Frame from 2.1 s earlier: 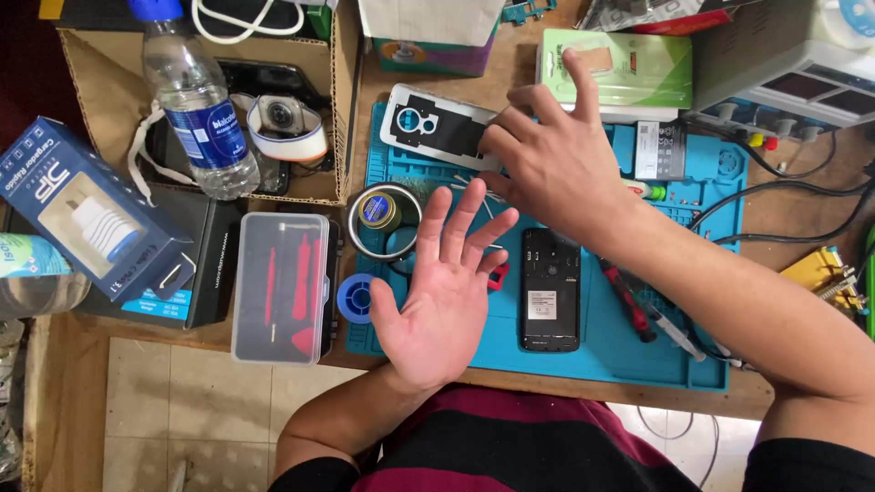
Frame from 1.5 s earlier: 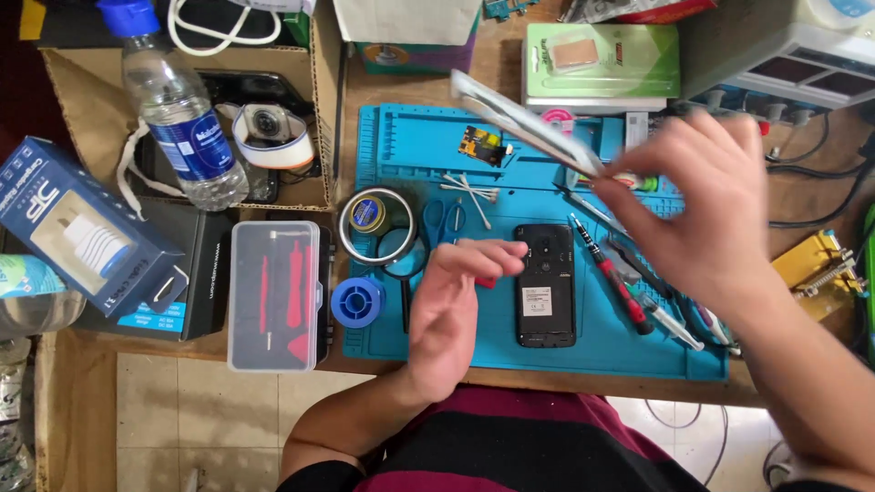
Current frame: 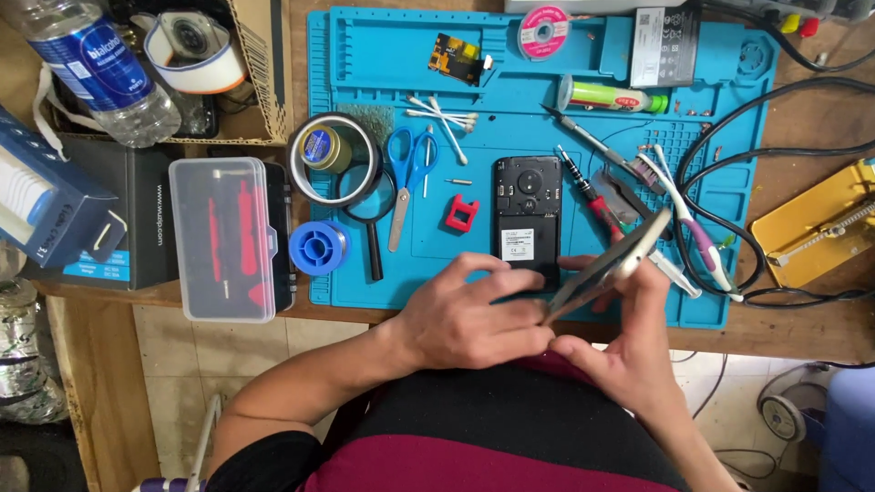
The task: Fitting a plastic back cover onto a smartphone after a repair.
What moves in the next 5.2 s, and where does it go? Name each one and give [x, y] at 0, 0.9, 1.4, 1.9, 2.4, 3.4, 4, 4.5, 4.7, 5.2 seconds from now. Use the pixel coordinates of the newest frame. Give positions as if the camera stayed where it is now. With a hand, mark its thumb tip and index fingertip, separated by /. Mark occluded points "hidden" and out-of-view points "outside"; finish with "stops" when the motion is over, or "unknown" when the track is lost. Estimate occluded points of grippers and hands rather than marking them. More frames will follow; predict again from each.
gold plastic back cover: [608, 268] [727, 230] [723, 224] [643, 253] [634, 267] [644, 258] [625, 221] [597, 231] [584, 222] [535, 224]
black smartphone: [526, 223] [526, 223] [529, 227] [548, 242] [535, 258] [492, 238] [487, 220] [504, 218] [512, 216] [506, 211]
left hand: [551, 326]/[541, 336] [517, 313]/[557, 181] [530, 312]/[543, 211] [549, 369]/[509, 225] [497, 235]/[550, 176] [421, 179]/[513, 142] [420, 169]/[489, 122] [439, 188]/[493, 124] [456, 204]/[495, 127] [486, 231]/[512, 139]
right hand: [557, 346]/[608, 263] [763, 270]/[659, 200] [759, 266]/[645, 196] [681, 298]/[604, 203] [683, 300]/[576, 210] [703, 304]/[574, 251] [689, 247]/[575, 201] [606, 282]/[561, 222] [585, 283]/[557, 223] [531, 289]/[561, 196]

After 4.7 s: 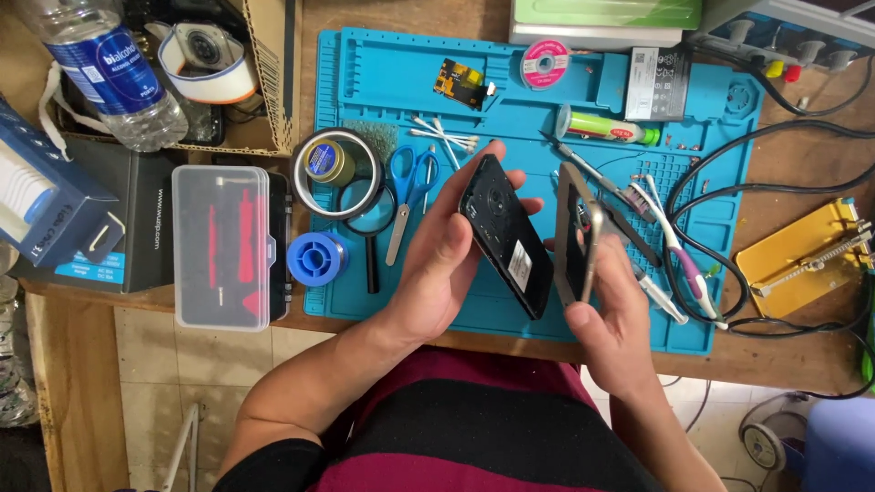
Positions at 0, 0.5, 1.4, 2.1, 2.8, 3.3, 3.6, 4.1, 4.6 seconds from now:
gold plastic back cover: [577, 246] [530, 246] [636, 244] [626, 265] [562, 256] [538, 253] [533, 257] [541, 262] [554, 268]
black smartphone: [507, 236] [502, 232] [476, 247] [502, 253] [527, 255] [529, 256] [526, 259] [537, 265] [549, 270]
left hand: [456, 225]/[495, 151] [484, 252]/[511, 164] [420, 189]/[502, 163] [449, 199]/[517, 168] [492, 250]/[522, 175] [508, 275]/[526, 178] [503, 277]/[521, 179] [491, 255]/[531, 185] [513, 282]/[560, 216]
right hand: [578, 306]/[551, 246] [524, 309]/[555, 220] [648, 305]/[639, 218] [651, 317]/[649, 221] [565, 327]/[574, 240] [536, 317]/[554, 231] [528, 331]/[548, 237] [523, 341]/[578, 229] [561, 352]/[575, 237]

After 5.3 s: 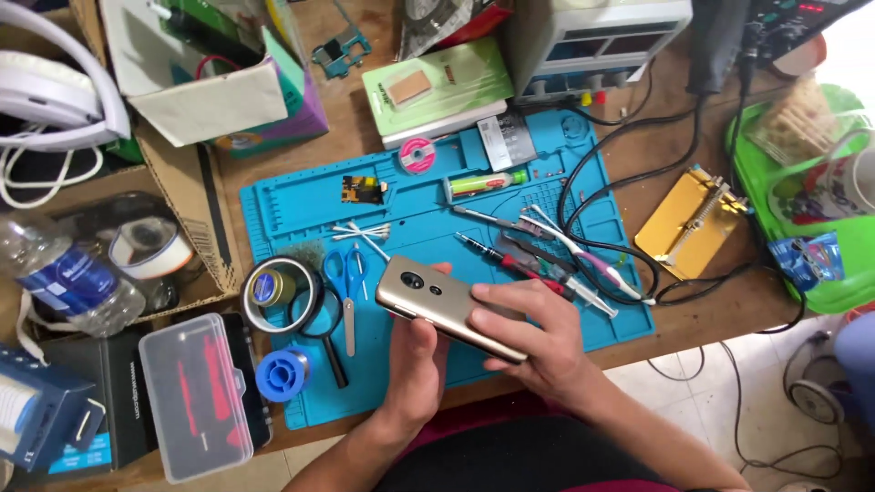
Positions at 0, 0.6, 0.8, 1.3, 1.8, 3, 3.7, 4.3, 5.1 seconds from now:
gold plastic back cover: [455, 306] [452, 311] [463, 313] [444, 310] [452, 316] [492, 314] [492, 292] [491, 312] [473, 348]
black smartphone: [454, 310] [451, 315] [461, 317] [444, 314] [451, 319] [493, 328] [491, 307] [489, 325] [471, 357]
left hand: [419, 325]/[441, 271] [408, 307]/[447, 275] [420, 308]/[463, 280] [382, 297]/[434, 271] [390, 297]/[458, 280] [422, 321]/[452, 311] [391, 320]/[423, 293] [408, 318]/[425, 321] [446, 351]/[469, 331]
right hand: [491, 365]/[474, 314] [510, 373]/[489, 319] [524, 372]/[502, 317] [512, 343]/[498, 299] [515, 350]/[504, 317] [567, 311]/[535, 296] [539, 322]/[513, 302] [563, 356]/[553, 341] [482, 368]/[511, 352]

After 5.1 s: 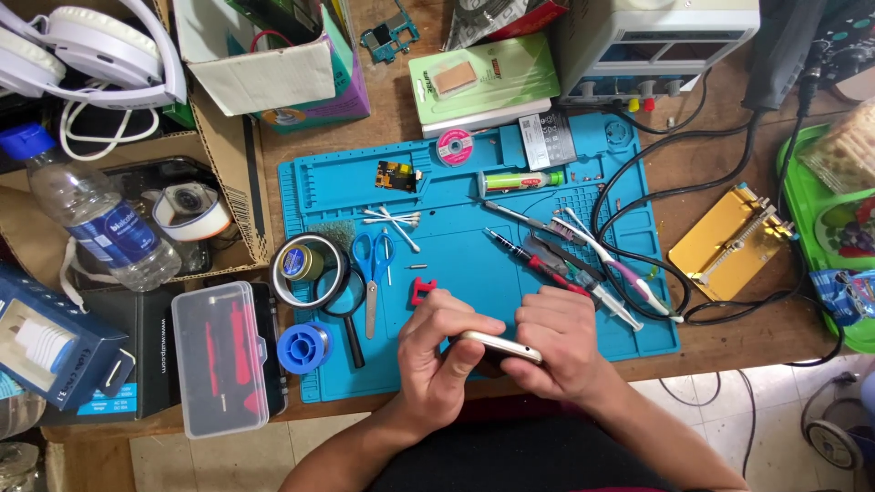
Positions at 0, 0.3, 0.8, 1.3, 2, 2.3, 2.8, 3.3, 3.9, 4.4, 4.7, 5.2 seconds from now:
gold plastic back cover: [500, 346] [516, 342] [565, 308] [565, 300] [589, 300] [609, 335] [573, 253] [481, 313] [479, 322] [473, 332] [471, 339] [475, 348]
black smartphone: [498, 355] [512, 351] [565, 319] [566, 310] [589, 307] [608, 335] [571, 253] [482, 314] [480, 324] [473, 333] [471, 340] [475, 350]
left hand: [475, 346]/[497, 329] [491, 346]/[510, 328] [491, 339]/[507, 318] [482, 335]/[502, 321] [515, 352]/[517, 344] [515, 359]/[539, 353] [276, 287]/[359, 336] [241, 274]/[334, 327] [274, 267]/[412, 205] [283, 267]/[421, 206] [268, 271]/[390, 195] [299, 268]/[414, 196]
right hand: [509, 367]/[536, 355] [538, 363]/[544, 357] [654, 326]/[596, 315] [503, 352]/[499, 338] [574, 355]/[545, 296] [546, 403]/[543, 260] [513, 317]/[562, 300] [481, 351]/[524, 335] [484, 363]/[516, 331] [481, 363]/[513, 337] [480, 373]/[513, 347] [486, 375]/[513, 349]

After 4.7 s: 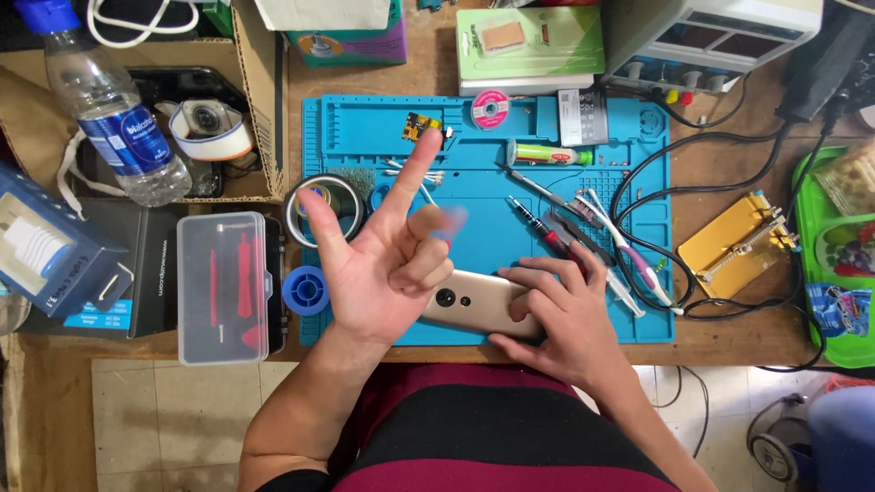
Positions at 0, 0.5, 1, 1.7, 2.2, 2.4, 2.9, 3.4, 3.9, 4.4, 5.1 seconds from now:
gold plastic back cover: [481, 303] [485, 313] [492, 314] [509, 302] [502, 298] [496, 300] [495, 294] [572, 271] [561, 285] [556, 273] [521, 290]
black smartphone: [481, 305] [485, 314] [491, 315] [509, 302] [502, 298] [496, 300] [495, 294] [572, 271] [561, 285] [556, 273] [521, 290]
left hand: [302, 197]/[436, 140] [334, 199]/[456, 146] [357, 203]/[471, 162] [389, 250]/[431, 186] [464, 257]/[492, 253] [467, 253]/[492, 257] [476, 261]/[499, 257] [534, 313]/[484, 308] [539, 343]/[506, 332] [520, 325]/[525, 307] [456, 303]/[473, 315]
right hand: [486, 337]/[523, 316] [492, 341]/[524, 318] [497, 357]/[515, 313] [532, 316]/[546, 318] [533, 312]/[549, 272] [522, 304]/[507, 287] [524, 295]/[515, 287] [565, 296]/[586, 256] [530, 328]/[523, 323] [585, 307]/[581, 283] [600, 326]/[552, 311]

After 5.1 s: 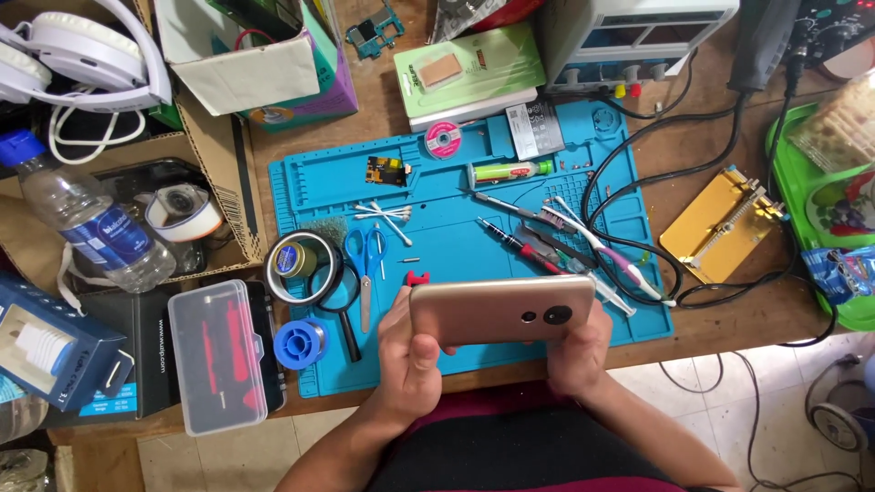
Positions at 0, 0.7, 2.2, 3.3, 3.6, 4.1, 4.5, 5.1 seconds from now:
gold plastic back cover: [502, 312] [537, 318] [579, 293] [563, 316] [558, 312] [505, 316] [508, 302] [538, 270]
black smartphone: [502, 312] [527, 310] [567, 285] [559, 315] [541, 307] [500, 315] [504, 301] [535, 267]
left hand: [424, 343]/[455, 346] [508, 322]/[501, 294] [520, 396]/[513, 373] [361, 379]/[398, 242] [360, 386]/[382, 240] [379, 399]/[372, 251] [381, 385]/[372, 246] [333, 403]/[327, 259]
right hand: [589, 334]/[546, 323] [579, 317]/[514, 278] [599, 302]/[515, 222] [569, 298]/[484, 276] [582, 314]/[467, 278] [529, 310]/[458, 319] [546, 297]/[465, 262] [583, 240]/[494, 265]

